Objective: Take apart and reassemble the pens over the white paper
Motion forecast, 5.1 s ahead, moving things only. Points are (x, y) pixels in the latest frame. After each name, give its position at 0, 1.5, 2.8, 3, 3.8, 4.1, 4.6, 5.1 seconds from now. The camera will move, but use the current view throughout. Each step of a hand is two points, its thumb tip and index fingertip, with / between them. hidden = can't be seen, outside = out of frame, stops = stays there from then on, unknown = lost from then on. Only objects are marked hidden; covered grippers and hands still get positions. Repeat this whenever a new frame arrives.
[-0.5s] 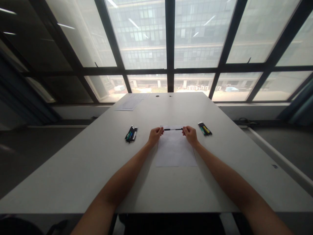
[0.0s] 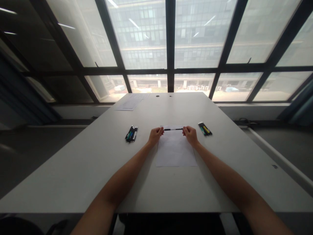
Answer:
left hand: (163, 127)/(164, 134) (167, 131)/(167, 133) stops

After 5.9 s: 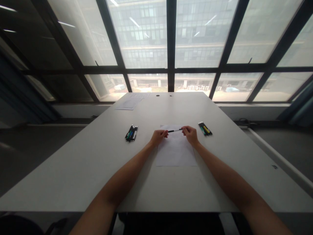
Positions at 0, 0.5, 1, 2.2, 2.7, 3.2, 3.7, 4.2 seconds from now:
clear pen barrel with black grip: (176, 131) (176, 130) (175, 132) (180, 131) (183, 130) stops
right hand: (183, 127)/(181, 129) (184, 127)/(182, 128) (177, 133)/(177, 132) (182, 131)/(180, 131) (185, 131)/(184, 130) stops

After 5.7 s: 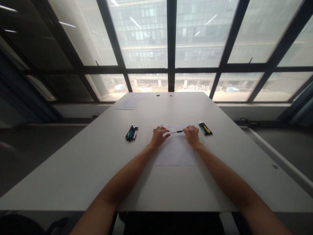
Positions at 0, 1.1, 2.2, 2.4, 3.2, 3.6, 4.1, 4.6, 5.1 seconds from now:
clear pen barrel with black grip: (183, 131) (186, 131) (194, 132) stops
left hand: (169, 134)/(169, 132) (167, 134)/(168, 134) (158, 130)/(161, 127) (158, 131)/(161, 128) (159, 131)/(162, 129) (164, 131)/(166, 131) (167, 134)/(167, 134) stops
right hand: (186, 131)/(183, 132) (189, 131)/(186, 130) (194, 128)/(191, 126) (193, 128)/(191, 126) (192, 129)/(190, 127) (192, 128)/(189, 127) (187, 129)/(183, 128) (177, 135)/(177, 136) (178, 136)/(177, 137)

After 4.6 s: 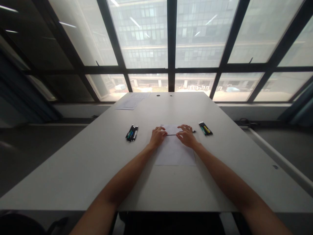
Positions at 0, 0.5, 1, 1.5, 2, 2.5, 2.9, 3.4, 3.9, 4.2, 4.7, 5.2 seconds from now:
thin ink refill: (171, 135) (172, 136) (172, 136) (174, 130) (175, 129) (174, 130) (173, 130) (174, 131) (174, 132) (176, 130) stops
left hand: (166, 134)/(167, 135) (166, 135)/(167, 135) (166, 135)/(167, 135) (163, 129)/(165, 129) (164, 129)/(165, 129) (166, 130)/(167, 130) (166, 130)/(167, 130) (167, 131)/(168, 130) (168, 132)/(170, 130) (162, 130)/(164, 128) (163, 129)/(164, 130) (163, 127)/(164, 127)
right hand: (177, 135)/(177, 136) (178, 136)/(177, 137) (178, 136)/(177, 137) (181, 131)/(180, 132) stops

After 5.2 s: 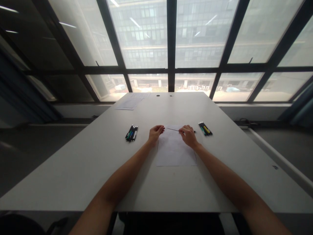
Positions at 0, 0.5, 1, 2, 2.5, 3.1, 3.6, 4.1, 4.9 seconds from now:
clear pen barrel with black grip: (195, 132) (195, 132) (195, 132) (195, 132) (187, 132) (185, 129) (185, 129) (180, 131) (178, 133)
left hand: (163, 127)/(164, 127) (166, 129)/(166, 129) (168, 130)/(166, 129) (170, 133)/(170, 132) (165, 129)/(166, 129) (165, 129)/(165, 129) (165, 129)/(166, 130) (168, 131)/(168, 132) (170, 133)/(170, 133)
right hand: (180, 131)/(179, 133) (180, 132)/(179, 133) (180, 132)/(178, 133) (180, 131)/(179, 133) (189, 129)/(186, 128) (187, 129)/(186, 130) (186, 128)/(185, 130) (182, 131)/(181, 131) (180, 133)/(178, 133)

